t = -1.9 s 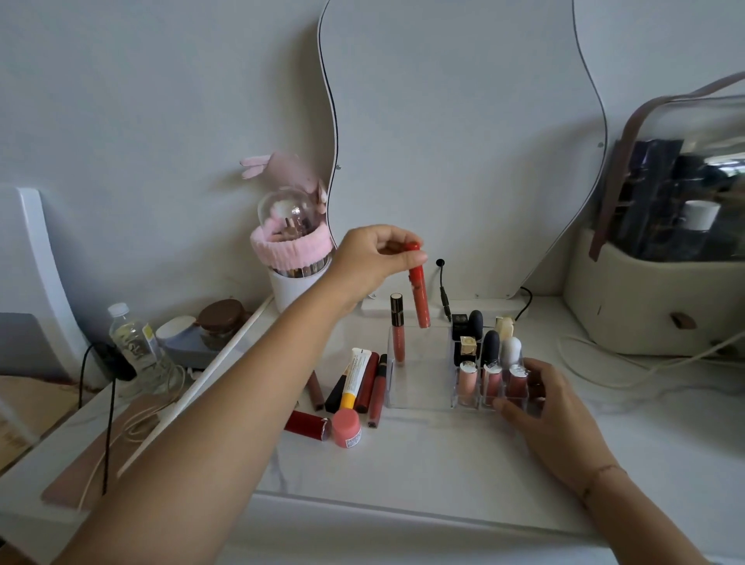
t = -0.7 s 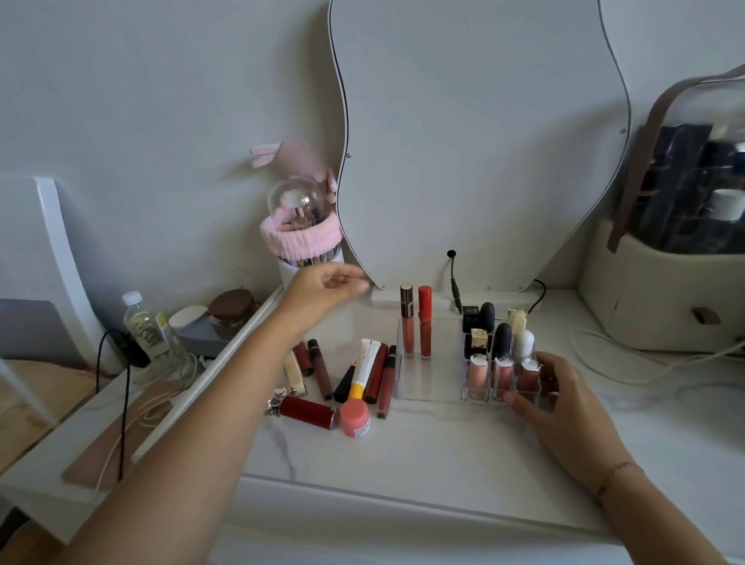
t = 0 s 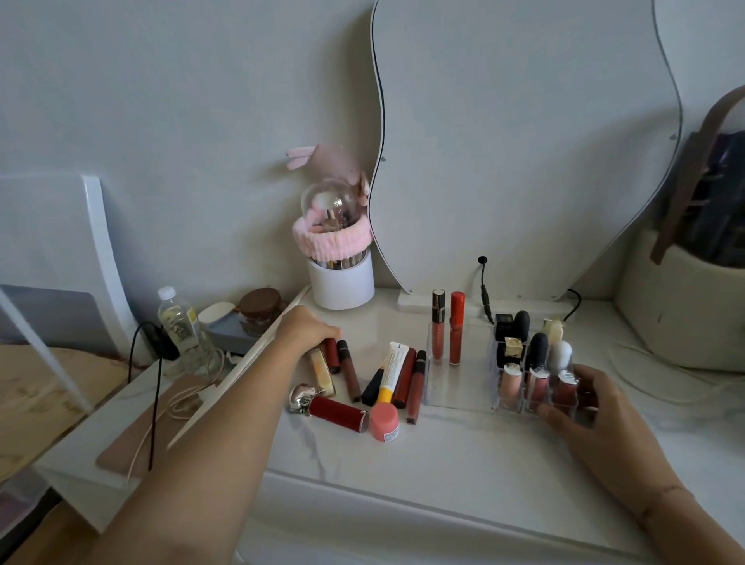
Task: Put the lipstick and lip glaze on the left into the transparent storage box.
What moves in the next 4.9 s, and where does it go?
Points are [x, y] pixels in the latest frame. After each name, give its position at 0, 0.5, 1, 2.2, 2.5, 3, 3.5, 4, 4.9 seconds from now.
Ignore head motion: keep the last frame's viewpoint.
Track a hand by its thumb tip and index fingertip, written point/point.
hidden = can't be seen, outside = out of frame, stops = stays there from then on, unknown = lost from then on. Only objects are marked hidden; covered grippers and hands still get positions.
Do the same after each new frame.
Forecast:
matte red lip glaze tube: [331, 353] [347, 292] [441, 335] [443, 346] stops
brownish lip gloss with black cap: [348, 370] [348, 370] [348, 370] [348, 370] [358, 369] [357, 357] [473, 252] [480, 295] [471, 327]
left hand: [344, 334]/[325, 335] [350, 260]/[348, 252] [443, 313]/[438, 296] [347, 359]/[343, 339] [366, 340]/[349, 339] [376, 330]/[365, 322] [464, 226]/[464, 210] [484, 277]/[482, 261] [449, 298]/[442, 276]

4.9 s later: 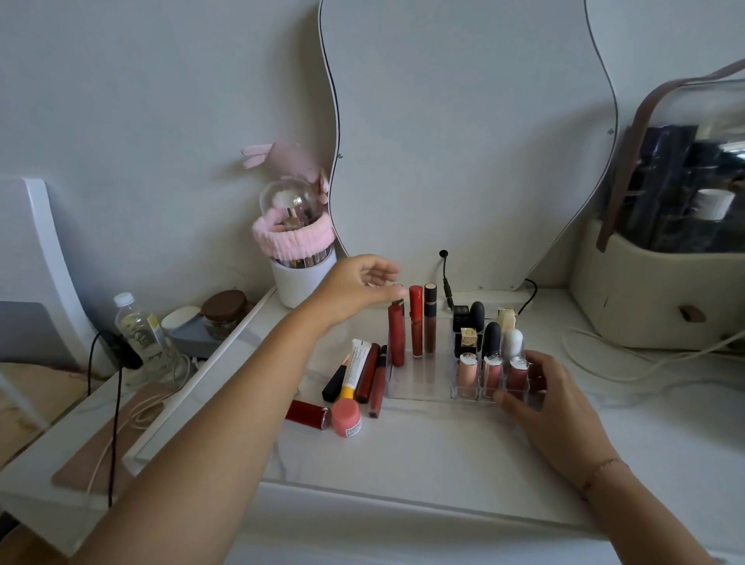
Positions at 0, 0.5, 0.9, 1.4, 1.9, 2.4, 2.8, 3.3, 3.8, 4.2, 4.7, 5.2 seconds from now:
slim black and gold lipstick: [335, 382] [335, 382] [337, 365] [326, 358] [356, 302] [416, 334] [416, 338] [409, 341] stops
glossy dark red lip glaze tube: [367, 373] [367, 373] [367, 373] [367, 373] [367, 373] [367, 373] [367, 373] [367, 373] [367, 372] [362, 352] [359, 313] [392, 264]
left hand: [406, 291]/[400, 271] [344, 370]/[346, 343] [343, 348]/[336, 329] [351, 337]/[342, 327] [356, 272]/[354, 259] [423, 313]/[426, 296] [423, 311]/[423, 300] [372, 310]/[367, 292] [375, 387]/[373, 335] [371, 358]/[366, 322] [360, 319]/[357, 313] [399, 261]/[393, 221]

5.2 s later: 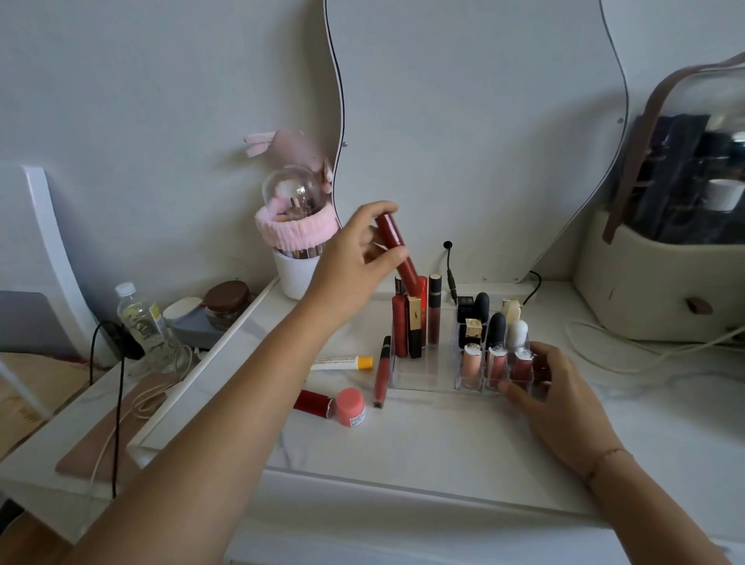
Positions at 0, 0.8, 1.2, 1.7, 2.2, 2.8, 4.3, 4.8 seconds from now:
glossy dark red lip glaze tube: [398, 253] [427, 319] [427, 325] stops
rose lip gloss with black cap: [382, 373] [382, 373] [382, 373] [382, 373] [382, 371] [382, 366] [459, 266] [455, 279]
left hand: [404, 250]/[398, 210] [437, 303]/[433, 278] [438, 309]/[427, 281] [405, 286]/[386, 259] [389, 389]/[394, 329] [378, 369]/[388, 329] [463, 241]/[460, 223] [467, 253]/[462, 238]

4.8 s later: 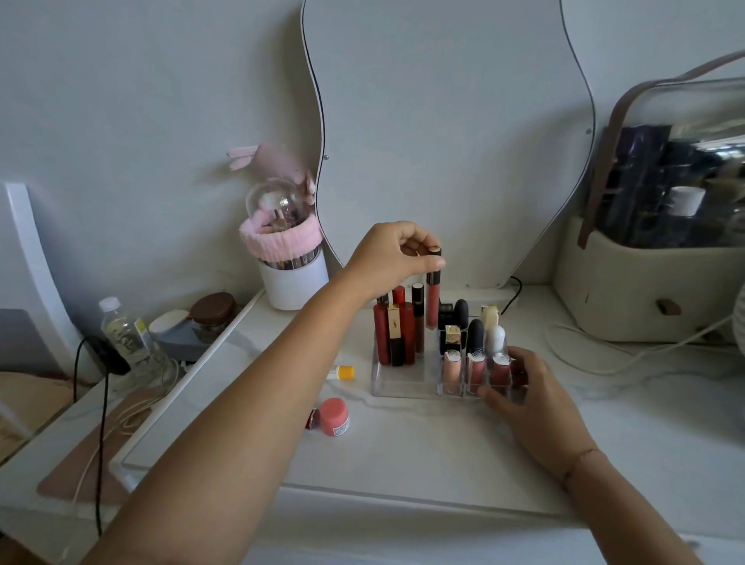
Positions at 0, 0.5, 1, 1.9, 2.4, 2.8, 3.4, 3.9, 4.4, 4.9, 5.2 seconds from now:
rose lip gloss with black cap: [433, 288] [428, 289] [427, 292] [429, 322] stops
gold rectangular lipstick: [263, 371] [263, 371] [263, 371] [263, 371] [263, 371] [268, 375] [288, 331] [378, 345] [378, 352] stops
left hand: [445, 261]/[439, 247] [434, 260]/[429, 245] [433, 269]/[432, 253] [436, 300]/[436, 279] [303, 325]/[299, 310] [294, 351]/[272, 363] [304, 310]/[301, 295] [386, 337]/[381, 317] [381, 347]/[369, 325] [313, 362]/[303, 353] [307, 388]/[303, 369]

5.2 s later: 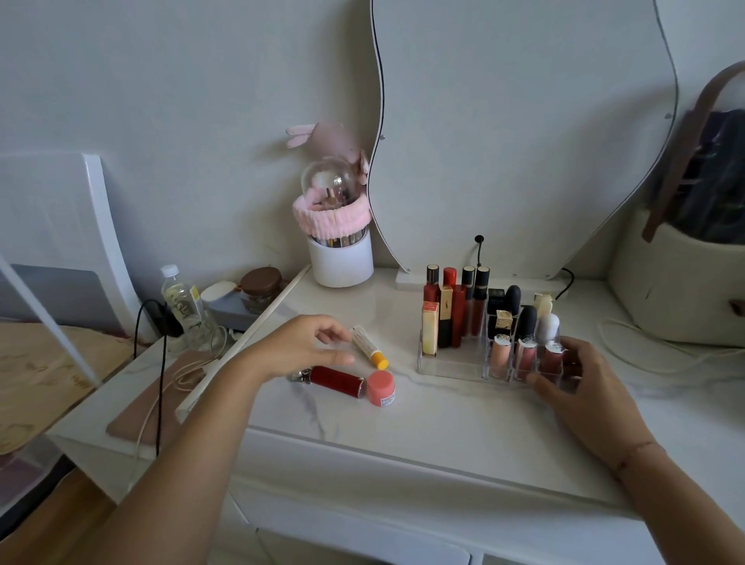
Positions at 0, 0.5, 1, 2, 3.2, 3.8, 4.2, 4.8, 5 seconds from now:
thick dark red lipstick with silver end: [338, 381] [337, 364] [456, 309] [454, 331] stops
small pink lip balm jar: [381, 388] [381, 388] [381, 388] [381, 388] [471, 357] stops
white tube with yellow cap: [369, 347] [369, 347] [369, 347] [369, 347] [369, 347] [369, 347] [382, 342] [486, 279] [485, 299]
left hand: [356, 359]/[352, 341] [339, 373]/[342, 352] [459, 310]/[449, 282] [411, 333]/[404, 314] [473, 356]/[475, 339] [371, 321]/[351, 320] [376, 339]/[367, 341] [479, 270]/[479, 256] [482, 284]/[482, 272]

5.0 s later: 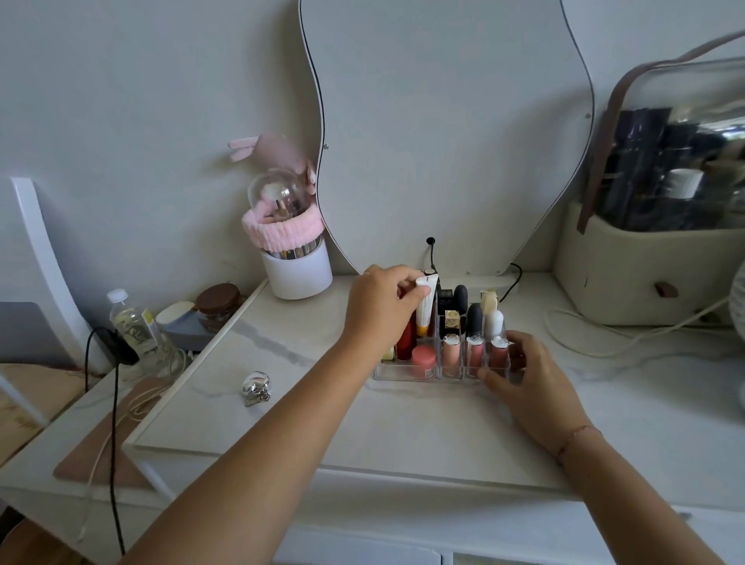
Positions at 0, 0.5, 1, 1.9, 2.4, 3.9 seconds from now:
small shiny silver cosmetic pot: [256, 388] [256, 388] [256, 388] [277, 377] [378, 323] [394, 359]
left hand: [427, 287]/[426, 275] [428, 301]/[429, 286] [393, 300]/[387, 286] [292, 387]/[278, 364] [384, 331]/[386, 305] [396, 369]/[384, 335]

